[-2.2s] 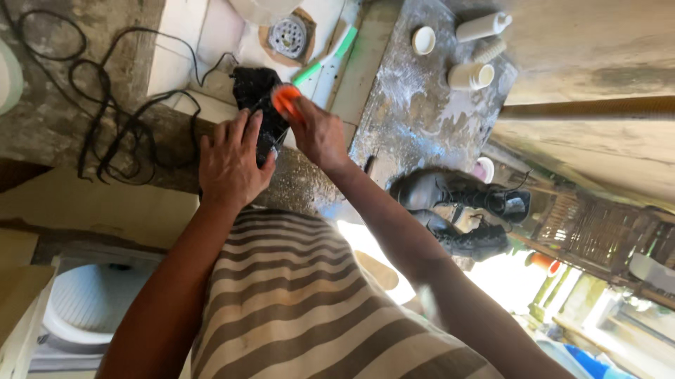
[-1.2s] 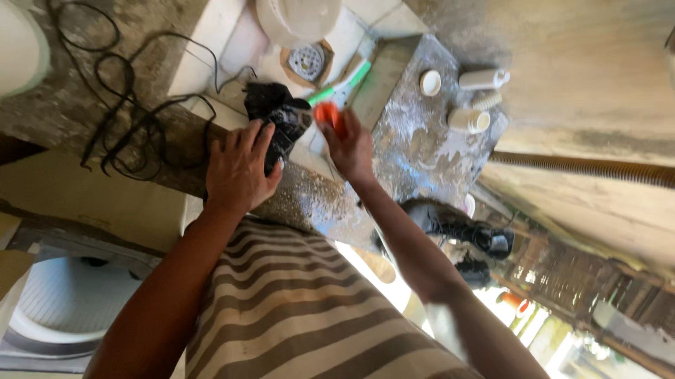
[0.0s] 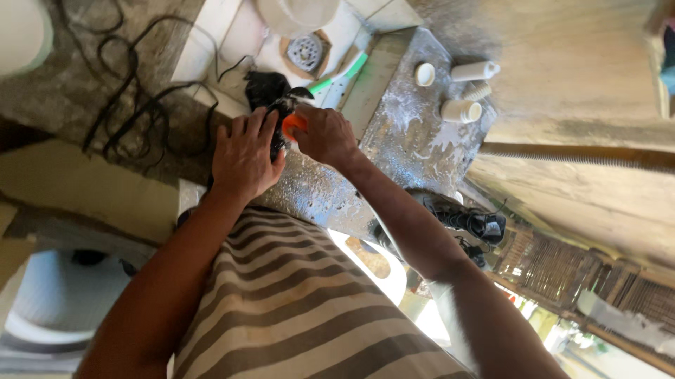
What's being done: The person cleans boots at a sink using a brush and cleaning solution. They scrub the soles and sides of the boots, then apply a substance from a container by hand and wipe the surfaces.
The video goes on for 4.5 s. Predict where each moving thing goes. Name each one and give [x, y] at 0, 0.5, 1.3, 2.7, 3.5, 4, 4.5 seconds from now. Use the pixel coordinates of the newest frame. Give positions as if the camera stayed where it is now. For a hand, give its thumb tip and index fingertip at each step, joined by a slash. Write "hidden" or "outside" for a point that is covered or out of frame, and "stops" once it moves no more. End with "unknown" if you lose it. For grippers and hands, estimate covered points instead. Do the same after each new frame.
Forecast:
wet black boot without laces: [274, 114] [276, 117] [275, 115] [285, 115] [297, 110] [283, 101] [284, 117]
orange scrub brush: [293, 126] [304, 88] [313, 98] [350, 133] [340, 154] [312, 108] [318, 113]
left hand: [281, 157]/[272, 115] [279, 156]/[268, 114] [278, 155]/[267, 114] [281, 157]/[277, 111] [303, 137]/[305, 103] [296, 140]/[289, 93] [291, 157]/[289, 114]
right hand: [297, 124]/[303, 115] [293, 105]/[298, 89] [314, 113]/[319, 102] [340, 138]/[347, 134] [347, 153]/[344, 153] [305, 125]/[310, 114] [313, 126]/[319, 114]

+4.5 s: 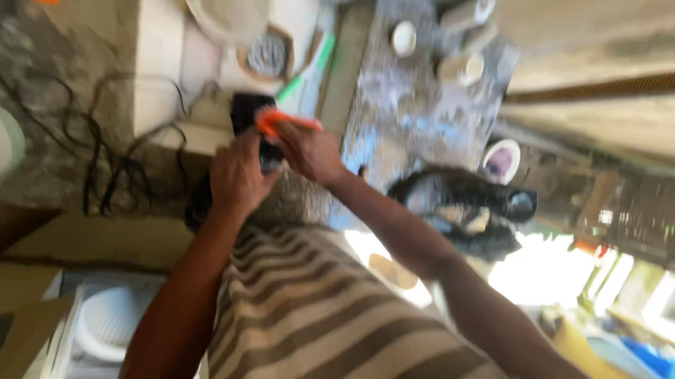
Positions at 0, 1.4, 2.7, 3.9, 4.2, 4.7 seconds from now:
wet black boot without laces: [256, 137] [254, 151] [335, 108] [313, 39] [317, 49] [341, 88]
orange scrub brush: [285, 123] [287, 171] hidden [274, 118] stops
left hand: [278, 172]/[259, 133] [256, 188]/[222, 154] [328, 160]/[313, 82] outside outside [346, 36]/[357, 20]
right hand: [278, 142]/[281, 126] [271, 179]/[274, 167] [330, 135]/[328, 99] [322, 45]/[333, 10] [324, 47]/[340, 9] [339, 117]/[348, 68]

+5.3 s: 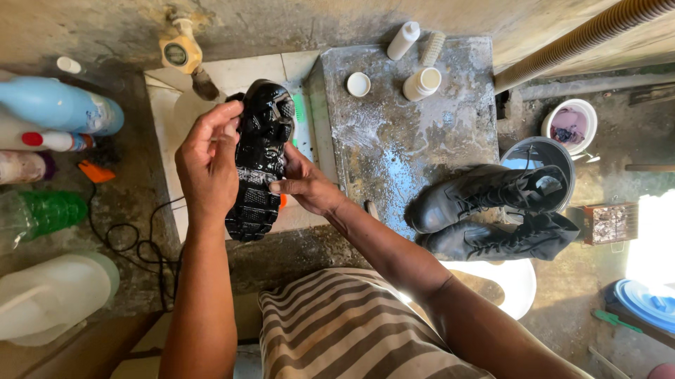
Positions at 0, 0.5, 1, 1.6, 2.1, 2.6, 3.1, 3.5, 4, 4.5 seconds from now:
wet black boot without laces: [259, 161] [257, 176] [275, 185] [261, 243] [232, 264] [229, 261] [221, 244] [217, 250] [215, 258] [211, 263]
orange scrub brush: [283, 200] [283, 200] [283, 200] [283, 200] [283, 200] [249, 176] [208, 249] [202, 249] [201, 248] [228, 251]
left hand: [233, 128]/[236, 108] [246, 144]/[229, 110] [236, 175]/[226, 114] [236, 274]/[217, 232] [226, 299]/[197, 273] [235, 292]/[204, 269] [236, 283]/[201, 262] [237, 284]/[201, 265] stops
right hand: [269, 191]/[263, 132] [269, 201]/[261, 144] [305, 207]/[280, 158] [280, 235]/[239, 227] [275, 178]/[280, 168] [236, 184]/[239, 169] [190, 274]/[196, 259] [186, 273]/[193, 257] [189, 274]/[192, 257] [192, 283]/[192, 266]

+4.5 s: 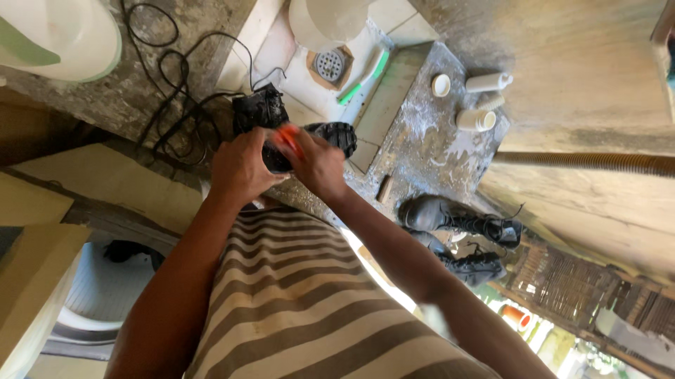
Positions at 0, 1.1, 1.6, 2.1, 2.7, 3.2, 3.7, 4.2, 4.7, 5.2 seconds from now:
wet black boot without laces: [276, 137] [316, 135] [386, 71] [375, 18] [369, 4] [406, 27] outside [338, 0] [339, 4] [361, 36]
orange scrub brush: [289, 140] [391, 135] [424, 98] stops
left hand: [287, 176]/[267, 136] [302, 157]/[284, 109] [401, 3]/[383, 15] outside outside outside outside outside outside outside
right hand: [276, 139]/[284, 125] [377, 134]/[395, 121] [453, 86]/[438, 89] [439, 38]/[425, 49] [422, 27]/[423, 22] [440, 68]/[463, 50] [422, 11]/outside outside outside [433, 43]/[411, 23]

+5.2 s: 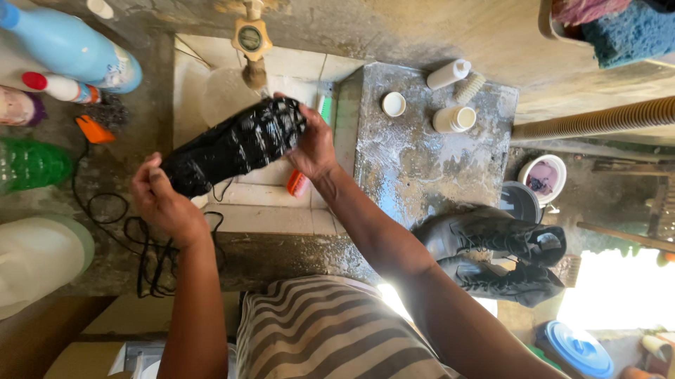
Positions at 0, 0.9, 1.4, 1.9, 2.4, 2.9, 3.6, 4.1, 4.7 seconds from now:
wet black boot without laces: [232, 147] [225, 205] [216, 198] [234, 165] [268, 163] [247, 221] [232, 253] [231, 255] [223, 261]
orange scrub brush: [296, 183] [296, 183] [296, 183] [296, 183] [296, 183] [301, 172] [279, 203] [282, 225] [249, 214]
left hand: [152, 171]/[157, 162] [125, 227]/[125, 216] [94, 214]/[97, 201] [139, 147]/[142, 141] [242, 183]/[211, 149] [265, 259]/[232, 211] [268, 270]/[232, 232] [271, 270]/[234, 231] [272, 265]/[231, 232]
right hand: [303, 104]/[276, 95] [313, 163]/[282, 152] [308, 158]/[271, 151] [323, 146]/[299, 129] [330, 130]/[304, 124] [311, 180]/[301, 157] [288, 209]/[291, 184] [283, 226]/[286, 206] [257, 215]/[256, 198]

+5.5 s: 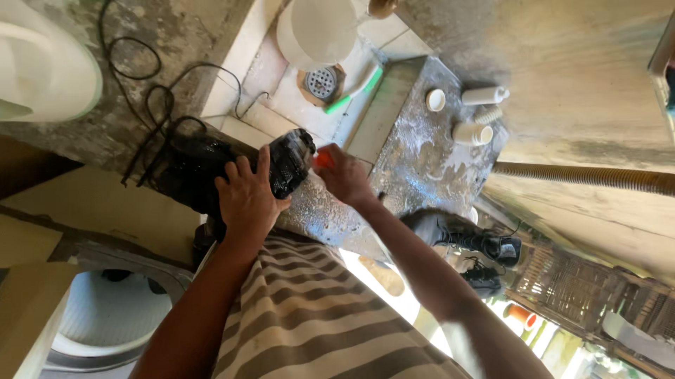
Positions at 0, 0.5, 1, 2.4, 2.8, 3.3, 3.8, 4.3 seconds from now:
wet black boot without laces: [241, 171] [240, 168] [248, 170] [331, 59] [365, 52] [369, 42] [359, 45] [362, 51]
orange scrub brush: [322, 160] [324, 166] [336, 135] [402, 82] [402, 82] [402, 82] [402, 82] hidden
left hand: [288, 200]/[260, 146] [289, 198]/[261, 142] [289, 200]/[264, 147] outside [406, 15]/outside [393, 30]/outside [368, 11]/outside outside
right hand: [308, 153]/[317, 138] [311, 163]/[318, 148] [318, 141]/[326, 132] [379, 24]/[367, 14] [404, 32]/[390, 24] [404, 24]/[390, 23] [417, 54]/[406, 59] [424, 100]/[413, 84]

